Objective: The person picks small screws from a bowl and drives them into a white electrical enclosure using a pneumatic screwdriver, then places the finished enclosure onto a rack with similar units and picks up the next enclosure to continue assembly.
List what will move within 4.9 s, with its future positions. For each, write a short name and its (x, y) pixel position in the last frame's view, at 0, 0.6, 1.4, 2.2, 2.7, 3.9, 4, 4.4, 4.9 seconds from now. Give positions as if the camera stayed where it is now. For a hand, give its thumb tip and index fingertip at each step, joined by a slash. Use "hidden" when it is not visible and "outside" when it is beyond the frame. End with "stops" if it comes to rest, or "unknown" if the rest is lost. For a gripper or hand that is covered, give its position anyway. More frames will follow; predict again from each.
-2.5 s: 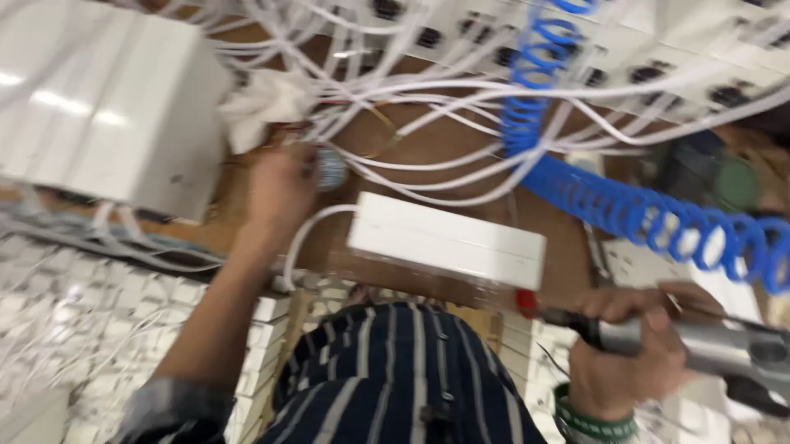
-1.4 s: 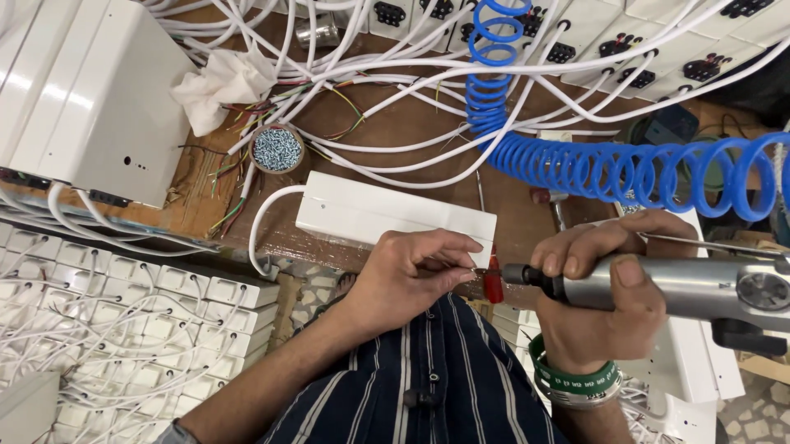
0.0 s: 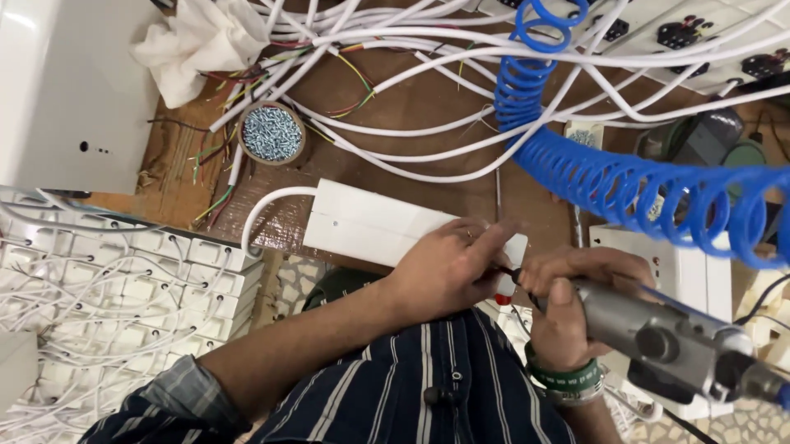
white metal enclosure with cable: (407, 234) (395, 236) (417, 244) (407, 234) (427, 262) (429, 224) (432, 230) (427, 225) (425, 225)
silver pneumatic screwdriver with blue coiled hose: (636, 328) (630, 338) (610, 315) (551, 252) (559, 260) stops
red-tipped mallet with black handle: (578, 224) (578, 224) (578, 224) (578, 224) (578, 224) (578, 224) (578, 224) (590, 253) (627, 283)
left hand: (493, 278)/(515, 221) (493, 284)/(516, 219) (502, 298)/(526, 227) (433, 245)/(450, 181) (326, 225)/(322, 218) (464, 274)/(479, 197) (471, 269)/(481, 198) (465, 273)/(472, 194) (464, 274)/(471, 194)
right hand: (555, 278)/(590, 257) (554, 283)/(589, 262) (572, 270)/(565, 261) (534, 261)/(575, 241) (523, 251)/(477, 257) (481, 275)/(533, 215) (482, 276)/(537, 216) (592, 278)/(597, 266) (613, 296)/(630, 290)

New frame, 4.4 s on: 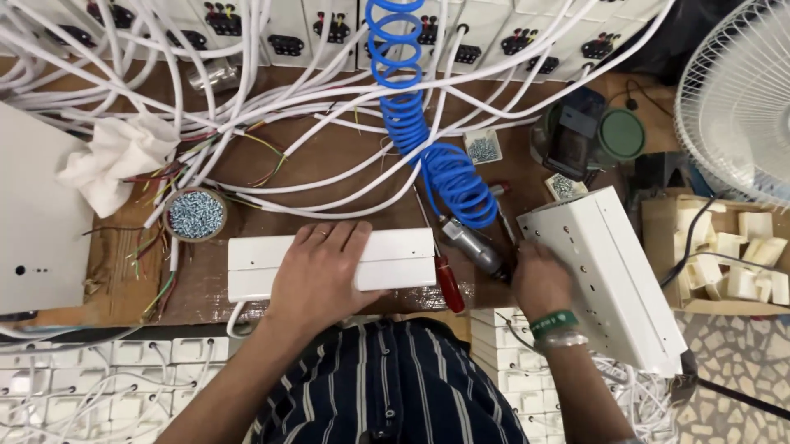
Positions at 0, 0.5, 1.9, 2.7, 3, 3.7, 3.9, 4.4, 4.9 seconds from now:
white metal enclosure with cable: (333, 263) (340, 262) (361, 246) (334, 256) (334, 257) (335, 258) (344, 225) stops
silver pneumatic screwdriver with blue coiled hose: (474, 248) (474, 248) (474, 248) (474, 248) (474, 248) (469, 241) (478, 225) (544, 200) (316, 190)
red-tipped mallet with black handle: (512, 237) (541, 250) (315, 210) (483, 271) (474, 266) (530, 258) (530, 258) (530, 258) hidden
left hand: (382, 292)/(360, 224) (382, 294)/(358, 223) (375, 293)/(325, 228) (409, 286)/(383, 221) (407, 285)/(383, 221) (415, 290)/(392, 222) (352, 277)/(316, 224) (186, 208)/(186, 212) (176, 208)/(174, 202)
right hand: (519, 257)/(520, 245) (529, 266)/(544, 255) (345, 244)/(308, 203) (457, 277)/(458, 303) (453, 272)/(452, 300) (473, 271)/(498, 226) (483, 249)/(495, 212) (563, 155)/(549, 173) (342, 161)/(333, 155)

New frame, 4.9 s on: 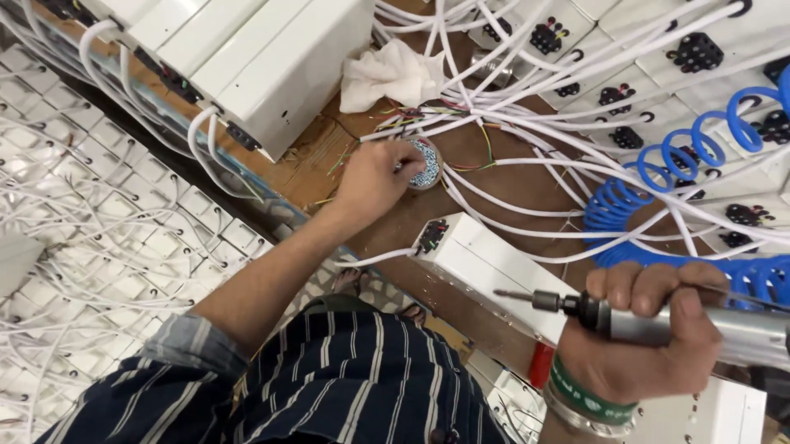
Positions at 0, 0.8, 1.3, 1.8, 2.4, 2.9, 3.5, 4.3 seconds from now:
white metal enclosure with cable: (500, 277) (500, 277) (500, 277) (500, 277) (502, 282) (496, 279) (487, 276) (486, 268)
silver pneumatic screwdriver with blue coiled hose: (691, 328) (650, 268) (669, 259) (654, 263) (602, 250) (595, 256) (586, 261) (573, 234)
left hand: (421, 171)/(421, 164) (461, 249)/(470, 244) (458, 244)/(466, 239) (463, 260)/(468, 253) (468, 254)/(476, 202) (465, 248)/(472, 198) stops
right hand: (690, 307)/(678, 293) (649, 243)/(657, 220) (643, 231)/(653, 201) (628, 238)/(640, 206) (559, 230)/(579, 207) (537, 231)/(560, 210) (532, 233)/(558, 214) (535, 213)/(575, 188)

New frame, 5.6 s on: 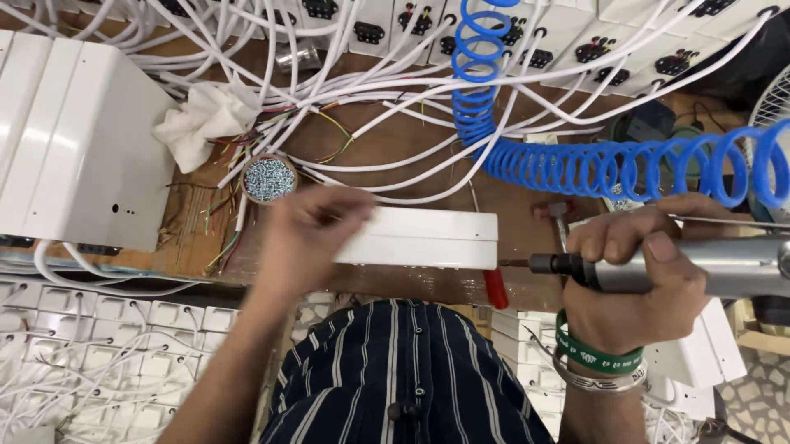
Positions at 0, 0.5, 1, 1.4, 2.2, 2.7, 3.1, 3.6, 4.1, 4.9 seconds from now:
white metal enclosure with cable: (401, 237) (401, 237) (401, 237) (377, 236) (368, 230) (364, 228) (363, 229) (365, 230) (370, 233) (401, 245)
silver pneumatic screwdriver with blue coiled hose: (691, 268) (698, 252) (652, 230) (598, 226) (575, 232) (580, 229) (578, 228) (574, 231) (564, 224) (530, 248)
left hand: (367, 214)/(369, 202) (461, 258)/(467, 249) (471, 261)/(473, 211) (466, 249)/(465, 191) (461, 245)/(449, 179) (460, 243)/(448, 173) (459, 245)/(446, 177) (460, 246)/(446, 178) (464, 248)/(451, 180) (362, 284)/(363, 207)
right hand: (661, 243)/(670, 201) (639, 237)/(664, 188) (598, 222)/(605, 183) (536, 213)/(554, 183) (499, 216)/(515, 190) (500, 219)/(502, 215) (501, 213)/(515, 191) (498, 216)/(514, 191) (492, 212)/(503, 199) (525, 264)/(561, 238)

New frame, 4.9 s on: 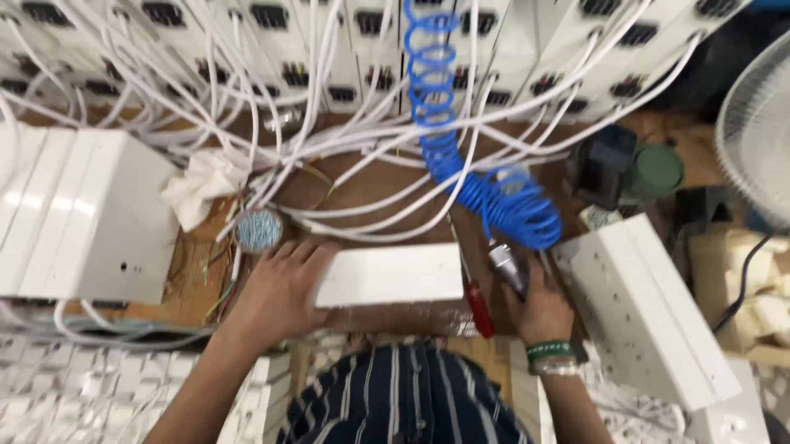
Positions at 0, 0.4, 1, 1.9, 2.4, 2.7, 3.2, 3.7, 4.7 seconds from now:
white metal enclosure with cable: (368, 275) (368, 279) (368, 269) (400, 218) (443, 198) (488, 184) (534, 182) (546, 187) (451, 221)
silver pneumatic screwdriver with blue coiled hose: (509, 269) (502, 265) (512, 284) stops
left hand: (337, 315)/(331, 245) (330, 314)/(326, 257) (353, 309)/(348, 250) (343, 209)/(356, 197) (374, 204)/(391, 199) (428, 175)/(449, 185) (475, 160)/(489, 180) (509, 154)/(511, 174) (401, 238)/(392, 195)
right hand: (503, 284)/(533, 255) (486, 292)/(517, 257) (414, 304)/(451, 286) (445, 298)/(485, 232) (513, 256)/(540, 185) (525, 244)/(564, 180) (562, 224)/(606, 186) (575, 232)/(606, 195) (493, 232)/(516, 217)

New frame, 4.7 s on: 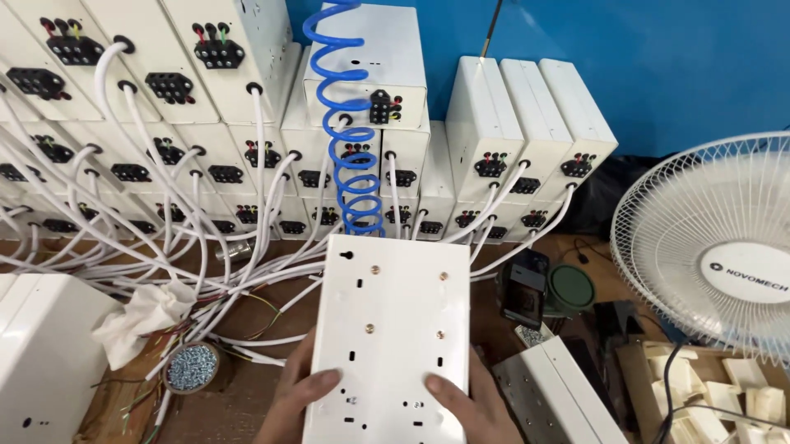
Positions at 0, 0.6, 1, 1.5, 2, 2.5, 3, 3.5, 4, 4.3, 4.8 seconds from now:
white metal enclosure with cable: (390, 345) (342, 357) (403, 270) (453, 110) (448, 108) (447, 126) (446, 143) (447, 135) (449, 139) (442, 135) (442, 135)
left hand: (335, 371)/(334, 322) (299, 395)/(280, 335) (405, 305)/(345, 232) (510, 159)/(474, 62) (495, 139)/(455, 68) (485, 134)/(450, 96) (453, 194)/(458, 133) (459, 173)/(462, 120) (451, 189)/(453, 138) (435, 296)/(413, 261) (340, 398)/(327, 380)
right hand: (425, 357)/(454, 335) (374, 386)/(387, 328) (452, 341)/(432, 327) (480, 191)/(434, 183) (470, 180)/(429, 178) (467, 187)/(434, 181) (465, 193)/(427, 193) (467, 185)/(434, 194) (441, 242)/(449, 242) (455, 348)/(469, 302) (584, 336)/(568, 272)

